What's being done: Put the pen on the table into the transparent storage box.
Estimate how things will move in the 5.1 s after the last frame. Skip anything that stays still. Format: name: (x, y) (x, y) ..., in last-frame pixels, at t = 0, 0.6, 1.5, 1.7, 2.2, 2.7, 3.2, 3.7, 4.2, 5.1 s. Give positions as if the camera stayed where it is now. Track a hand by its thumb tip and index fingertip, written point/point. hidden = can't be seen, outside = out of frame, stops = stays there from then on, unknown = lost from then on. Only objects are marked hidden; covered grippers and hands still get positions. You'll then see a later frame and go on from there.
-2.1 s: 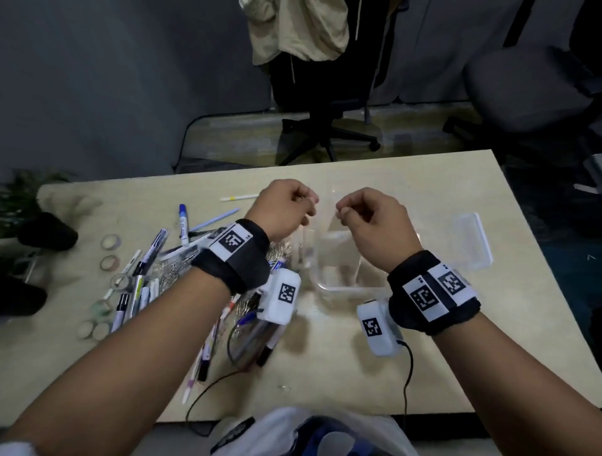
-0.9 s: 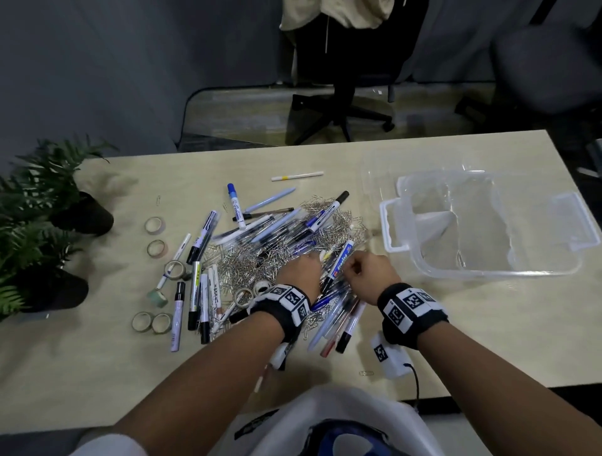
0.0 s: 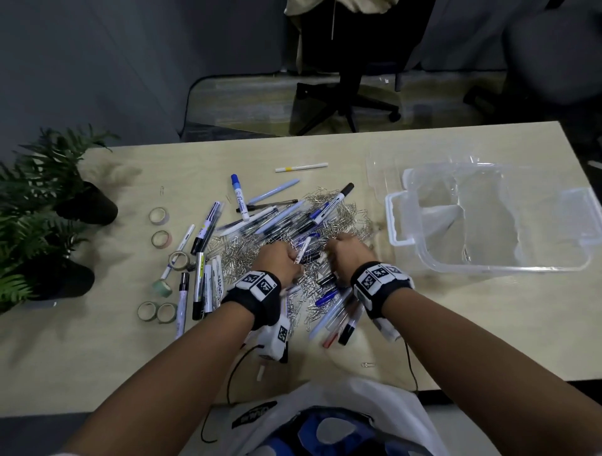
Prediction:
bunch of white pens: (303, 250) (277, 244) (222, 249) (226, 253) (196, 256) (177, 229) (189, 237) (185, 236) (201, 260) (211, 274)
bunch of white pens with yellow band: hidden hidden hidden hidden (316, 276) (240, 244) (210, 261) (209, 257) (209, 252) (203, 258)
left hand: (301, 266)/(295, 260) (271, 256)/(267, 255) (218, 255)/(217, 261) (222, 260)/(221, 264) (191, 265)/(190, 269) (169, 237)/(168, 245) (175, 251)/(168, 249) (176, 243)/(172, 243) (195, 265)/(193, 275) (206, 289)/(194, 293)
right hand: (331, 260)/(328, 252) (329, 269)/(326, 257) (336, 270)/(327, 252) (332, 272)/(323, 250) (328, 274)/(321, 257) (253, 252)/(256, 250) (220, 273)/(229, 272) (219, 276)/(227, 276) (212, 262)/(228, 267) (216, 280)/(221, 277)

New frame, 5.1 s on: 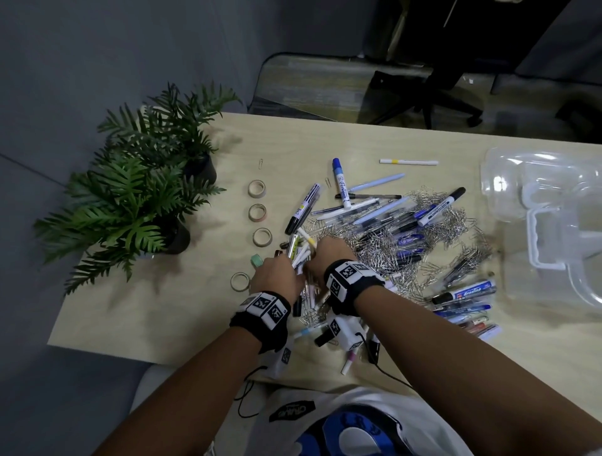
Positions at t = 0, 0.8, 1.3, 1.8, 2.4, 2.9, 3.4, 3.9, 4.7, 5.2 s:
bunch of white pens: (295, 256) (313, 210) (411, 171) outside outside outside stops
bunch of white pens with yellow band: (309, 240) (369, 200) (491, 180) outside outside outside stops
blue-labelled whiteboard marker: (466, 292) (466, 292) (466, 292) (466, 292) (466, 292) (466, 292) (466, 292) (466, 292) (474, 272) (381, 248)
black-capped white markers: (449, 346) (449, 346) (449, 346) (449, 346) (449, 346) (449, 346) (449, 346) (449, 346) (450, 345) (443, 292)
left hand: (302, 272)/(287, 273) (330, 214)/(330, 228) (443, 175)/(439, 186) outside outside outside (592, 193)/(601, 198) (458, 295)/(463, 298) (458, 284)/(461, 268) (396, 251)/(376, 245)
right hand: (311, 264)/(319, 263) (355, 200)/(352, 218) (450, 195)/(442, 187) outside outside outside outside (543, 308)/(536, 312) (503, 350)/(481, 342) (472, 312)/(475, 307)

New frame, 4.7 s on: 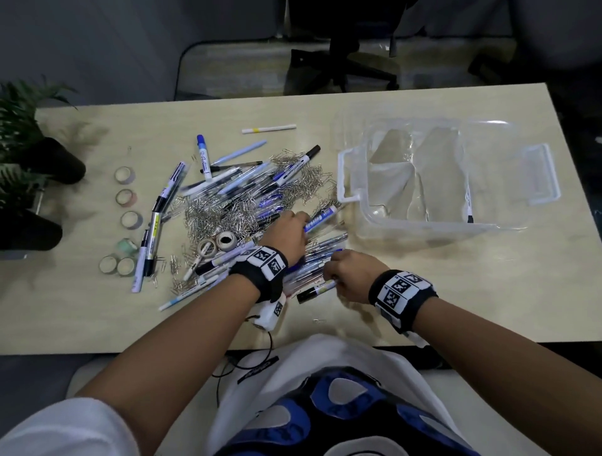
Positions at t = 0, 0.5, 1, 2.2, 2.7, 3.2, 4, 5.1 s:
blue-labelled whiteboard marker: (319, 220) (224, 210) (207, 254) (222, 179) (394, 117) (485, 136) (493, 184) hidden
black-capped white markers: (318, 291) (299, 243) (246, 274) (279, 204) (451, 119) (542, 144) hidden hidden
left hand: (303, 233)/(308, 218) (232, 210)/(224, 209) (209, 261)/(209, 259) (236, 180)/(234, 196) (397, 132)/(400, 119) (489, 155)/(490, 156) (491, 151)/(489, 150) (190, 162)/(196, 165)
right hand: (343, 284)/(330, 280) (306, 254)/(311, 250) (255, 275)/(244, 266) (282, 214)/(286, 202) (438, 133)/(445, 124) (535, 152)/(530, 158) (520, 157)/(509, 156) (260, 153)/(258, 159)

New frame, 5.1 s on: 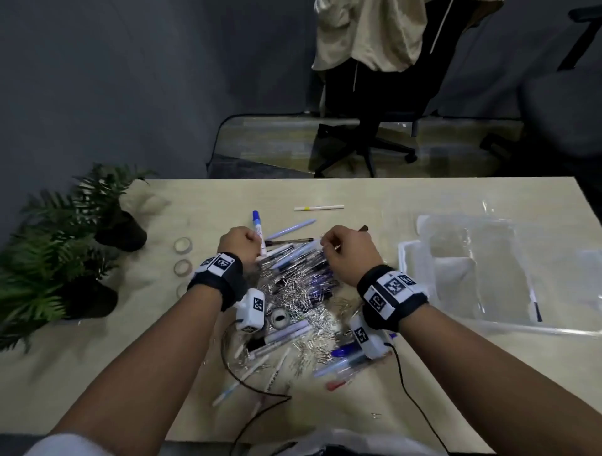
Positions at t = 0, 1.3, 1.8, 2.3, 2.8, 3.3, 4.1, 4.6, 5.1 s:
blue-capped white marker: (259, 230) (230, 222) (225, 247) (224, 252) (223, 309) (173, 305) (198, 311) (187, 297) (211, 297)
black-capped white marker: (362, 230) (342, 230) (317, 252) (297, 289) (273, 325) (261, 343) (242, 328) (224, 292) (257, 258)
left hand: (256, 243)/(262, 247) (231, 235)/(227, 237) (227, 262)/(220, 261) (230, 266)/(218, 269) (219, 323)/(216, 319) (178, 311)/(176, 322) (199, 324)/(192, 328) (197, 306)/(191, 311) (218, 313)/(209, 315)
right hand: (329, 243)/(325, 247) (337, 241)/(342, 247) (315, 264)/(317, 263) (298, 299)/(302, 299) (277, 331)/(276, 327) (273, 340)/(271, 332) (246, 335)/(254, 323) (214, 303)/(229, 299) (259, 267)/(261, 255)

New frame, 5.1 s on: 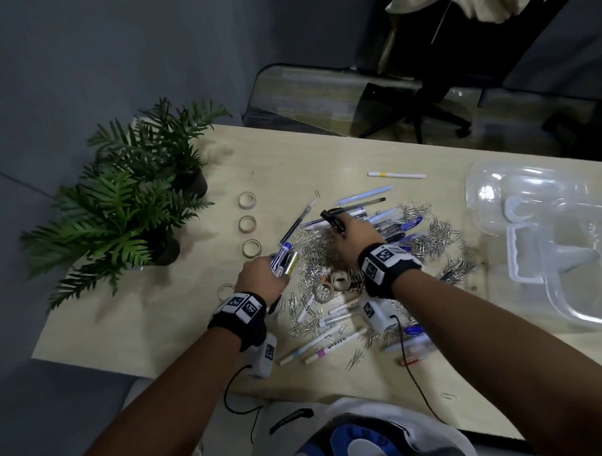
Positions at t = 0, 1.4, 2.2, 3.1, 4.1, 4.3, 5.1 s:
blue-capped white marker: (281, 258) (321, 281) (369, 290) (369, 287) (288, 293) (286, 290) (524, 204)
black-capped white marker: (335, 223) (404, 281) (428, 317) (432, 318) (334, 340) (333, 343) outside
blue ballpoint pen: (424, 327) (424, 327) (424, 327) (417, 309) (434, 314) stops
left hand: (289, 275)/(279, 276) (327, 298)/(317, 300) (378, 313)/(364, 300) (381, 308)/(362, 295) (296, 319)/(289, 313) (294, 313)/(288, 310) (562, 213)/(542, 217)
right hand: (336, 232)/(336, 220) (410, 296)/(404, 288) (441, 333)/(439, 319) (442, 333)/(438, 325) (347, 340)/(337, 331) (349, 342)/(337, 330) outside

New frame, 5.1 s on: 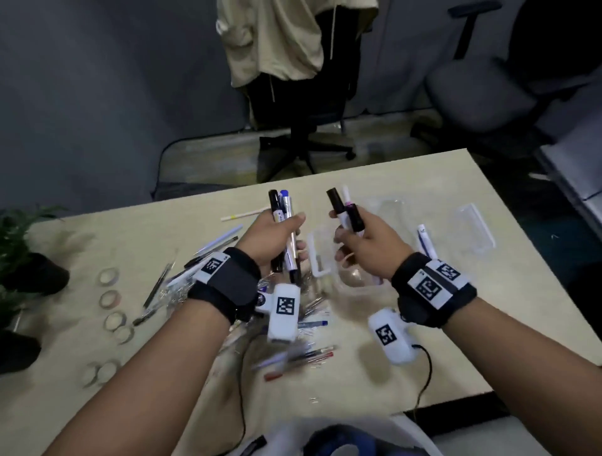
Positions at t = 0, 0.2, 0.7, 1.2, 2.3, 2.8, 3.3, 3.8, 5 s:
blue-capped white marker: (287, 216) (353, 206) (427, 201) (424, 210) (413, 217) (413, 217) hidden hidden hidden
black-capped white marker: (343, 213) (419, 195) (455, 205) (443, 223) (423, 238) (423, 238) hidden hidden hidden
thin white pen with yellow band: (243, 214) (243, 214) (243, 214) (243, 214) (243, 214) (243, 214) (243, 214) (243, 214) (226, 223)
clear gel pen with dark ink: (159, 282) (159, 282) (159, 282) (159, 282) (159, 282) hidden hidden hidden (159, 268)
left hand: (304, 216)/(296, 223) (374, 207)/(367, 213) (454, 216)/(429, 215) (433, 221)/(421, 216) (304, 222)/(309, 225) (179, 258)/(188, 258) (152, 276)/(160, 276) (176, 277)/(182, 272) (141, 293)/(153, 289)
right hand: (339, 229)/(331, 216) (412, 207)/(409, 198) (448, 219)/(441, 218) (441, 225)/(434, 228) (331, 227)/(324, 229) (239, 237)/(234, 242) (240, 228)/(235, 215) (249, 231)/(243, 219) (233, 226)/(235, 220)

